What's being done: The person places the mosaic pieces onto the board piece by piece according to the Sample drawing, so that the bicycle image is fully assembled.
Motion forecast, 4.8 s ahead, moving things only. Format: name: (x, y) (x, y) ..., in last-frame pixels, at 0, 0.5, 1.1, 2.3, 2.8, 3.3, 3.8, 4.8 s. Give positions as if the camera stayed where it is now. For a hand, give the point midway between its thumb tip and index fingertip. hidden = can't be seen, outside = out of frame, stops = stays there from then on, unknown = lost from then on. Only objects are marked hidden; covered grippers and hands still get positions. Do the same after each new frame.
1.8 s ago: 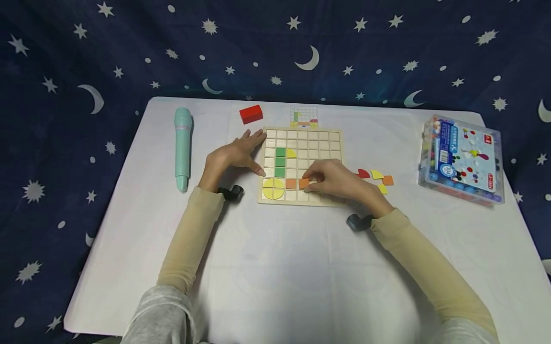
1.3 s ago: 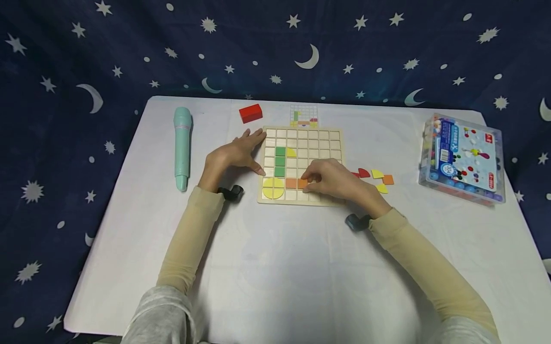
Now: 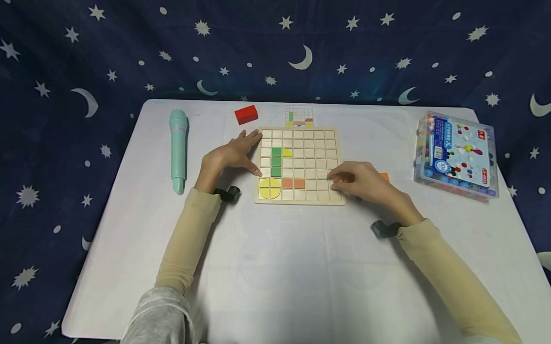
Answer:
orange square tile: (385, 177) (385, 177) (385, 178) (380, 171) (352, 173) (330, 174) (316, 181) (311, 183)
right hand: (333, 183) (367, 181) (384, 176) (384, 168) (358, 170) (334, 174) (320, 181) (314, 185)

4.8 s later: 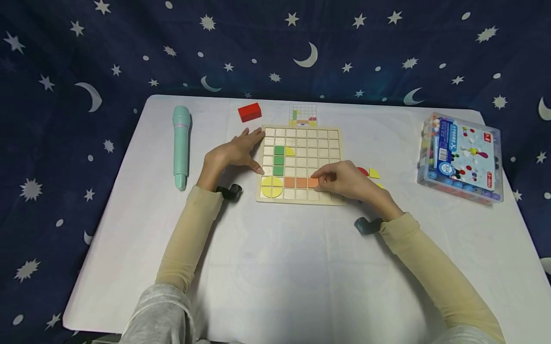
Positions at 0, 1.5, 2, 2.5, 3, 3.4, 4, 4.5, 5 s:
red quarter-circle tile: hidden hidden (361, 170) (359, 168) (343, 165) (334, 165) (326, 173) stops
right hand: (317, 184) (359, 171) (366, 171) (361, 169) (343, 167) (335, 167) (327, 170) (326, 170) (336, 168)

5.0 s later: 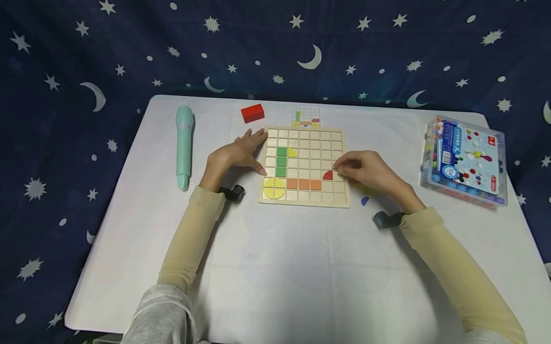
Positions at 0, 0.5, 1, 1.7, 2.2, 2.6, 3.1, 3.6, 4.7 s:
red square tile: (354, 179) (354, 179) (354, 178) (354, 179) (348, 175) (340, 173) stops
right hand: (339, 170) (354, 173) (355, 179) (355, 177) (351, 172) (345, 173) (343, 176) (343, 177) (364, 186)

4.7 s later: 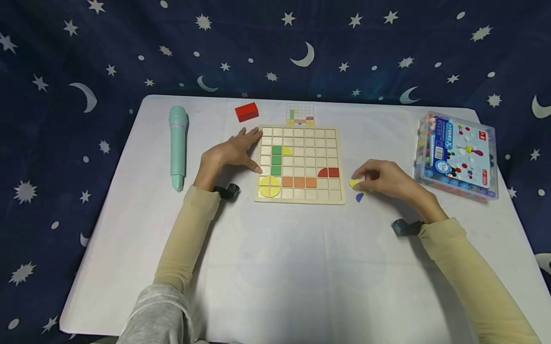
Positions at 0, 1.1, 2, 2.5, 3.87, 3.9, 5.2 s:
yellow quarter-circle tile: (355, 183) (354, 180) (337, 180) (325, 181) stops
right hand: (358, 183) (356, 181) (341, 178) (330, 180) (331, 177) (332, 177) (368, 185)

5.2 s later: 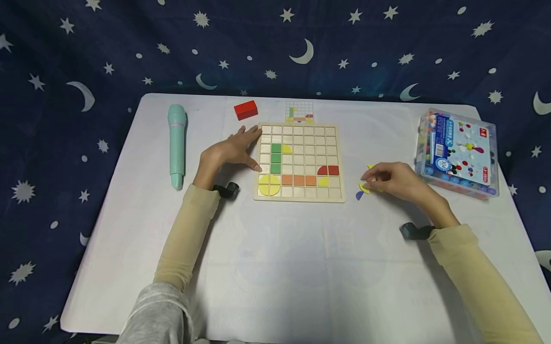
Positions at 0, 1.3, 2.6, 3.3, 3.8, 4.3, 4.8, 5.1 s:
yellow quarter-circle tile: (364, 186) (357, 180) (333, 182) stops
right hand: (368, 183) (360, 180) (335, 180) (337, 181) (350, 173) (366, 166) (373, 164) (375, 166)

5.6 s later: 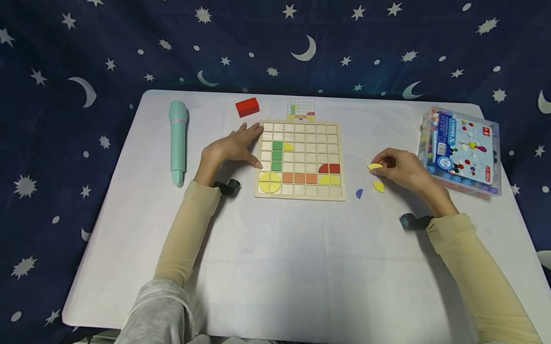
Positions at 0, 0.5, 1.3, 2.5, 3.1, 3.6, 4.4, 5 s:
yellow quarter-circle tile: (375, 166) (371, 164) (349, 172) (319, 188) (324, 189) stops
right hand: (376, 167) (372, 165) (352, 169) (321, 188) (326, 188) (326, 189) (348, 186) (372, 186)

